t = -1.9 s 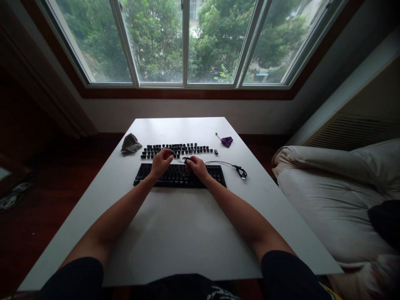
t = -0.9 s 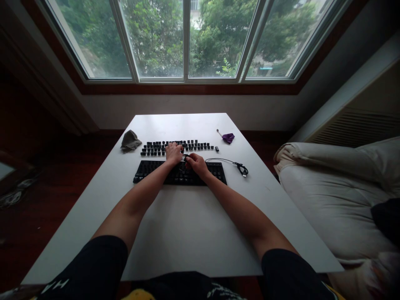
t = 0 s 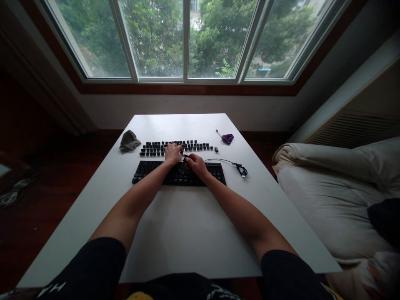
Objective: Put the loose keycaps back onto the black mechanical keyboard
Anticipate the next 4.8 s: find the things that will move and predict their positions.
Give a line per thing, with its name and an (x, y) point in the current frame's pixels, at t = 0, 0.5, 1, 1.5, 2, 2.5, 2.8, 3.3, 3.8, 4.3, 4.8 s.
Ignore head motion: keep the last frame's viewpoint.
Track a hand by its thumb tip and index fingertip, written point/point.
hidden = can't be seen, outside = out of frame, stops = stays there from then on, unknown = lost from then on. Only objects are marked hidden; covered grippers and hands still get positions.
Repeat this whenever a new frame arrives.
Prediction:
left hand: (181, 154)/(182, 152) (180, 153)/(181, 151) (178, 164)/(180, 164) (179, 167)/(180, 166) (177, 169)/(183, 167) (184, 171)/(183, 170) (182, 167)/(184, 165) (183, 165)/(183, 167) (181, 166)/(184, 165) (181, 167)/(182, 166) (179, 163)/(182, 163)
right hand: (186, 158)/(188, 161) (186, 159)/(188, 161) (184, 160)/(184, 161) (183, 164)/(181, 164) (182, 167)/(180, 165) (186, 161)/(186, 161) (186, 160)/(186, 161) stops

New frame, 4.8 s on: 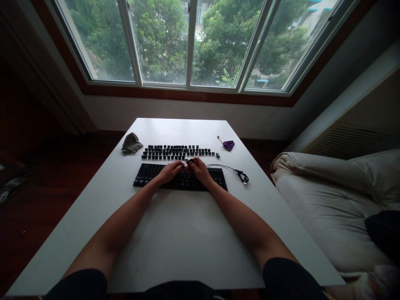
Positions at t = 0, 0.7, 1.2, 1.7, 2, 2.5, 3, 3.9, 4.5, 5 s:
black keycap: (183, 166) (183, 166) (183, 164) (182, 164) (181, 163) (181, 161) (189, 155) stops
left hand: (182, 167)/(185, 167) (182, 168)/(186, 169) (182, 165)/(184, 167) (182, 166)/(183, 163) (181, 167)/(181, 162) (181, 163)/(184, 160) (187, 157)/(190, 156) stops

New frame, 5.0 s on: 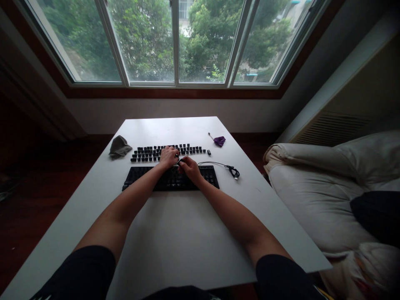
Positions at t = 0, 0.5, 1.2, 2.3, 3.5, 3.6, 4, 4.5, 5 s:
wire keycap puller: (181, 162) (181, 162) (182, 156) (191, 157) (191, 165) (191, 165) (192, 165) (189, 165) (188, 165)
left hand: (178, 158)/(179, 156) (173, 156)/(173, 155) (177, 181)/(177, 177) (180, 187)/(181, 175) stops
right hand: (181, 162)/(182, 163) (181, 163)/(182, 163) (182, 158)/(184, 157) (191, 154)/(191, 153) (190, 170)/(190, 170) (191, 170)/(190, 170) (192, 168)/(191, 168) (189, 167)/(187, 167) (188, 168)/(186, 168)

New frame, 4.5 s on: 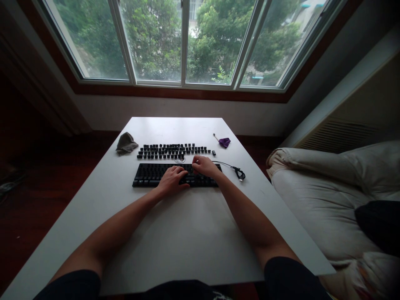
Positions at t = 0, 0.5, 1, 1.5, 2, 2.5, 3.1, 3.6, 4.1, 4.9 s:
left hand: (188, 185)/(189, 173) (188, 186)/(189, 174) (189, 186)/(189, 174) (188, 186)/(189, 174) (188, 186)/(189, 174) (188, 186)/(189, 173) (188, 186)/(189, 174) (187, 179)/(187, 173) (184, 174)/(185, 171) (181, 172)/(183, 167)

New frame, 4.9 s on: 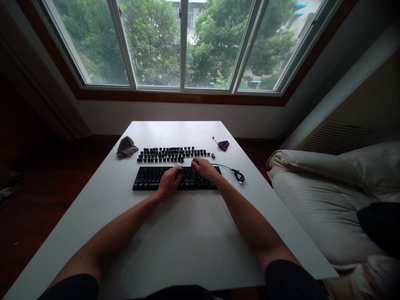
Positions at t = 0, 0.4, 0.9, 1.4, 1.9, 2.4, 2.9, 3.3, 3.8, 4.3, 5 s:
wire keycap puller: (194, 163) (189, 166) (192, 158) (190, 158) (190, 157) (191, 156) (210, 159) (210, 161) stops
left hand: (181, 175)/(183, 170) (181, 173)/(183, 169) (183, 178)/(184, 174) (184, 179)/(185, 178) (184, 179)/(185, 178) (185, 181)/(185, 179) (187, 188)/(184, 180) (184, 188)/(184, 179) (184, 190)/(185, 179) stops
right hand: (193, 163)/(192, 167) (188, 172)/(187, 169) (194, 161)/(195, 159) (191, 160)/(192, 158) (190, 159)/(191, 156) (190, 157)/(190, 156) (212, 153)/(205, 157) (214, 156)/(206, 159) (217, 155)/(208, 159) (207, 159)/(208, 160) (210, 164)/(209, 158)

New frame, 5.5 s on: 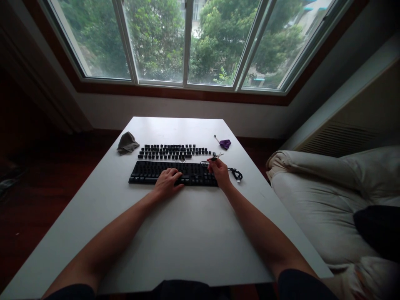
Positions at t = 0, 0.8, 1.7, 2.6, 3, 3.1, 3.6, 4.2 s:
black mechanical keyboard: (174, 173) (172, 173) (166, 172) (163, 174) (163, 174) (162, 175) (164, 178) (164, 178)
wire keycap puller: (211, 159) (209, 161) (200, 161) (195, 166) stops
left hand: (183, 185)/(183, 175) (181, 184)/(180, 176) (189, 184)/(189, 174) (189, 186)/(190, 174) (189, 186)/(190, 174) (189, 186)/(190, 175) (191, 179)/(190, 177) (189, 175)/(189, 173)
right hand: (211, 161)/(208, 161) (208, 163)/(205, 162) (198, 162)/(197, 161) (195, 170)/(194, 168) (196, 169)/(195, 167) (198, 166)/(198, 165) (197, 165)/(198, 164) (194, 167)/(193, 167)

